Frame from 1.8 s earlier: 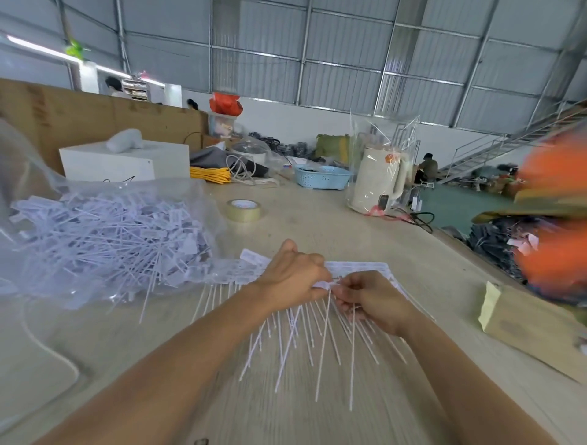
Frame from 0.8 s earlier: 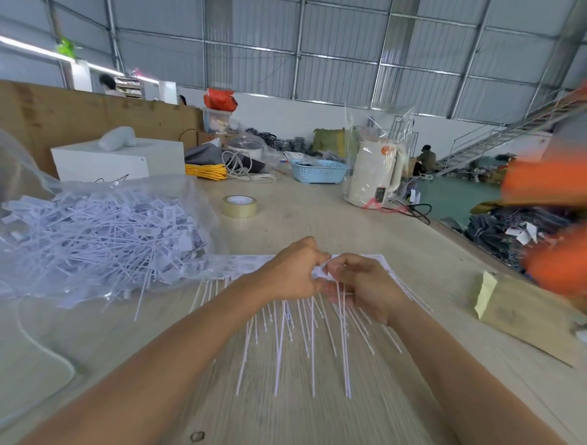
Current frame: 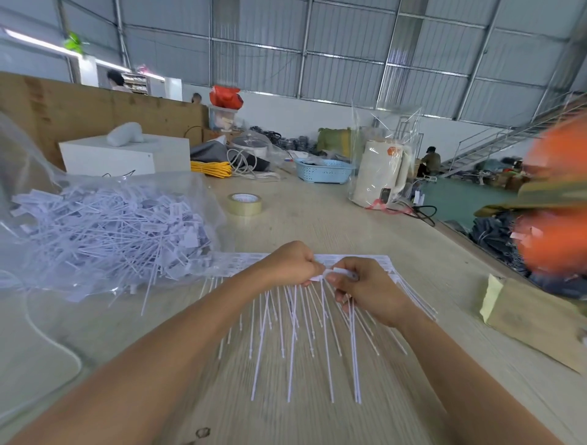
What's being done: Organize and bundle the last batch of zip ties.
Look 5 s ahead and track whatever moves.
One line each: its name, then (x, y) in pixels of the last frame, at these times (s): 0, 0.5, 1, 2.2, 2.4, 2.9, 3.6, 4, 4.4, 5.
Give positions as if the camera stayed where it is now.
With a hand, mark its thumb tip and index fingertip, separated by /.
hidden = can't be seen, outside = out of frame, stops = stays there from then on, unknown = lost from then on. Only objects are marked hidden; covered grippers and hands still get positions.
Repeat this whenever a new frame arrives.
small bunch of white zip ties: (332, 274) (330, 272) (321, 283) (336, 274) (335, 273) (336, 267) (327, 281) (335, 270) (337, 266) (407, 250)
left hand: (323, 264)/(310, 279) (322, 273)/(315, 277) (322, 272)/(322, 289) (320, 269)/(311, 281) (319, 268)/(309, 278) (319, 269)/(313, 270) (313, 272)/(320, 278) (322, 266)/(317, 278) (322, 255)/(316, 267) (333, 245)/(319, 250)
right hand: (328, 273)/(329, 281) (333, 269)/(333, 277) (365, 257)/(363, 256) (330, 273)/(327, 277) (328, 274)/(328, 275) (338, 266)/(337, 271) (324, 272)/(328, 276) (336, 266)/(332, 269) (329, 270)/(329, 274) (401, 242)/(403, 245)

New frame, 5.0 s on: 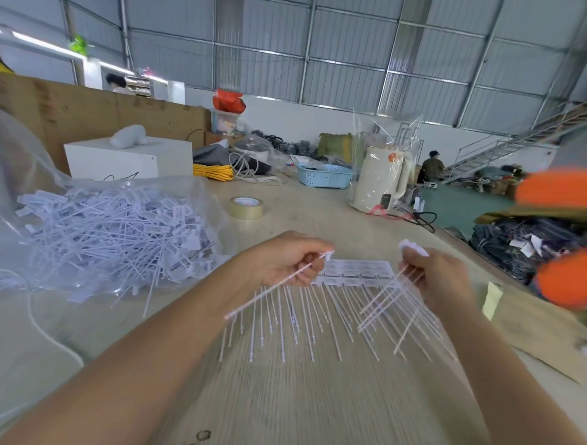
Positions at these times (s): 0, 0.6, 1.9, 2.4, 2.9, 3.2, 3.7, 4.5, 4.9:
small bunch of white zip ties: (408, 257) (341, 265) (214, 229) hidden hidden hidden hidden hidden hidden
clear plastic bag of zip ties: (119, 237) (119, 237) (119, 237) (127, 232) (138, 235) (136, 238) (127, 241) stops
left hand: (335, 250)/(321, 255) (335, 250)/(338, 270) (177, 250)/(164, 273) (89, 228)/(99, 243) (71, 222)/(69, 223) (95, 220)/(88, 209) (299, 313)/(295, 313) (285, 297)/(279, 268) (374, 292)/(364, 292)
right hand: (402, 249)/(404, 252) (331, 262)/(331, 263) (208, 213)/(218, 218) (209, 217)/(212, 190) (208, 221)/(203, 181) (211, 226)/(208, 178) (342, 254)/(345, 243) (380, 298)/(384, 299) (390, 294)/(386, 288)

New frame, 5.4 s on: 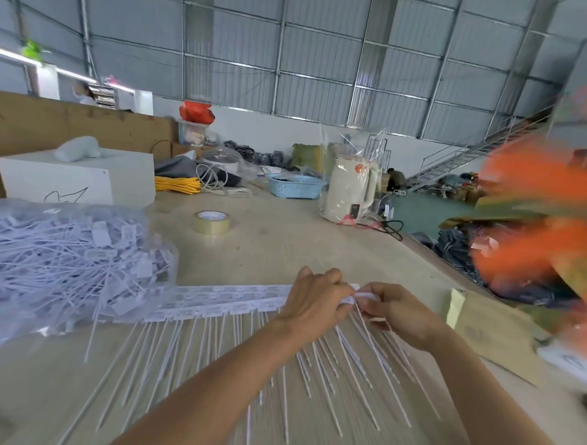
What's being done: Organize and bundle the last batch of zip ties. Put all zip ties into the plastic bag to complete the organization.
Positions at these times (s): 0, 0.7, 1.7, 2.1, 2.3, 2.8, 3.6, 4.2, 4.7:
strip of white zip ties: (257, 307) (235, 323) (215, 324) (224, 316) (219, 320) (192, 331) (201, 323) (211, 311) (168, 341)
handful of loose white zip ties: hidden (367, 294) (362, 293) (354, 301) (354, 302) (352, 297) (350, 306) (350, 312) (348, 303)
left hand: (353, 296)/(357, 283) (346, 295)/(337, 313) (329, 315)/(340, 289) (330, 302)/(332, 294) (333, 306)/(332, 296) (342, 307)/(334, 311) (344, 321)/(335, 292) (323, 311)/(327, 301) (327, 325)/(318, 327)
right hand: (354, 299)/(355, 304) (355, 305)/(352, 307) (348, 291)/(346, 296) (336, 304)/(338, 312) (335, 306)/(343, 314) (339, 299)/(343, 306) (332, 301)/(336, 309) (330, 306)/(337, 318) (340, 312)/(340, 318)

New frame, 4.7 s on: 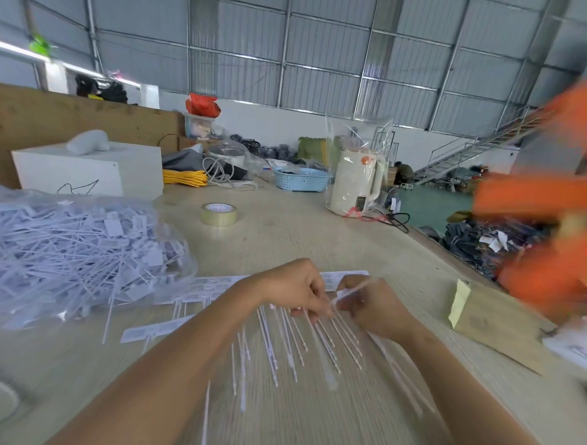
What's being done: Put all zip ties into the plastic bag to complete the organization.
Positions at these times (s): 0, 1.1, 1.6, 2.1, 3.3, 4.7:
strip of white zip ties: (179, 326) (213, 282) (205, 306) (249, 306) (271, 309) (269, 300)
handful of loose white zip ties: (353, 292) (378, 317) (377, 303) (335, 305) (368, 284) (376, 282)
left hand: (332, 312)/(323, 315) (302, 269)/(303, 266) (316, 298)/(327, 281) (286, 309)/(293, 294) (314, 299)/(312, 306) (320, 284)/(316, 302)
right hand: (344, 300)/(344, 306) (359, 306)/(364, 310) (363, 288)/(363, 296) (314, 299)/(317, 308) (349, 276)/(354, 287) (360, 280)/(367, 285)

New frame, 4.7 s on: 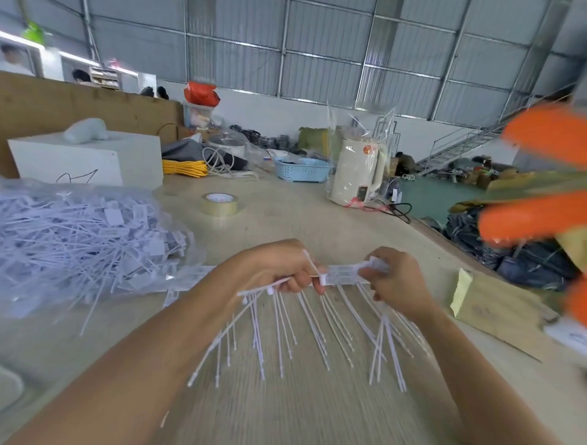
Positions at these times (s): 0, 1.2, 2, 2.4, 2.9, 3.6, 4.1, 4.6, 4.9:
strip of white zip ties: (271, 288) (190, 288) stops
handful of loose white zip ties: (378, 271) (326, 252) hidden hidden hidden hidden hidden hidden hidden
clear plastic bag of zip ties: (87, 244) (87, 244) (56, 237) (48, 238) (45, 237) (25, 228) (47, 231) stops
left hand: (322, 272)/(318, 290) (283, 256)/(294, 257) (72, 249)/(68, 266) (54, 236)/(69, 234) (135, 209)/(106, 228) (136, 224)/(106, 208) (166, 261)/(159, 206) (157, 230)/(141, 198) (162, 245)/(158, 209)
right hand: (362, 269)/(369, 273) (325, 253)/(321, 243) (171, 243)/(171, 195) (178, 225)/(178, 166) (183, 232)/(171, 171) (175, 246)/(140, 182) (176, 244)/(158, 175) (190, 242)/(167, 174) (189, 246)/(155, 200)

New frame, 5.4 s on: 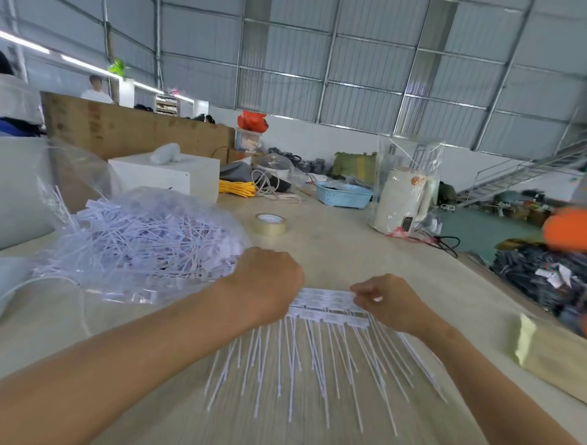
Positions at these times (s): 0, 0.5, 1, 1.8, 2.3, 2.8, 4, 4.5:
strip of white zip ties: (316, 316) (340, 317) (355, 304) (356, 301) (343, 298) (397, 325) (317, 295) (327, 300)
single white zip tie: hidden hidden hidden hidden hidden (304, 283) (191, 242) hidden
left hand: (271, 283)/(272, 289) (342, 311)/(341, 301) (315, 319)/(311, 304) (318, 295)/(320, 287) (331, 287)/(326, 290) (323, 273)/(315, 289) (196, 241)/(195, 236) (198, 233)/(196, 230)
right hand: (356, 298)/(351, 290) (351, 323)/(348, 324) (411, 308)/(404, 303) (415, 299)/(411, 301) (324, 293)/(336, 302) (322, 295)/(317, 299) (301, 294)/(314, 310) (311, 298)/(323, 313)

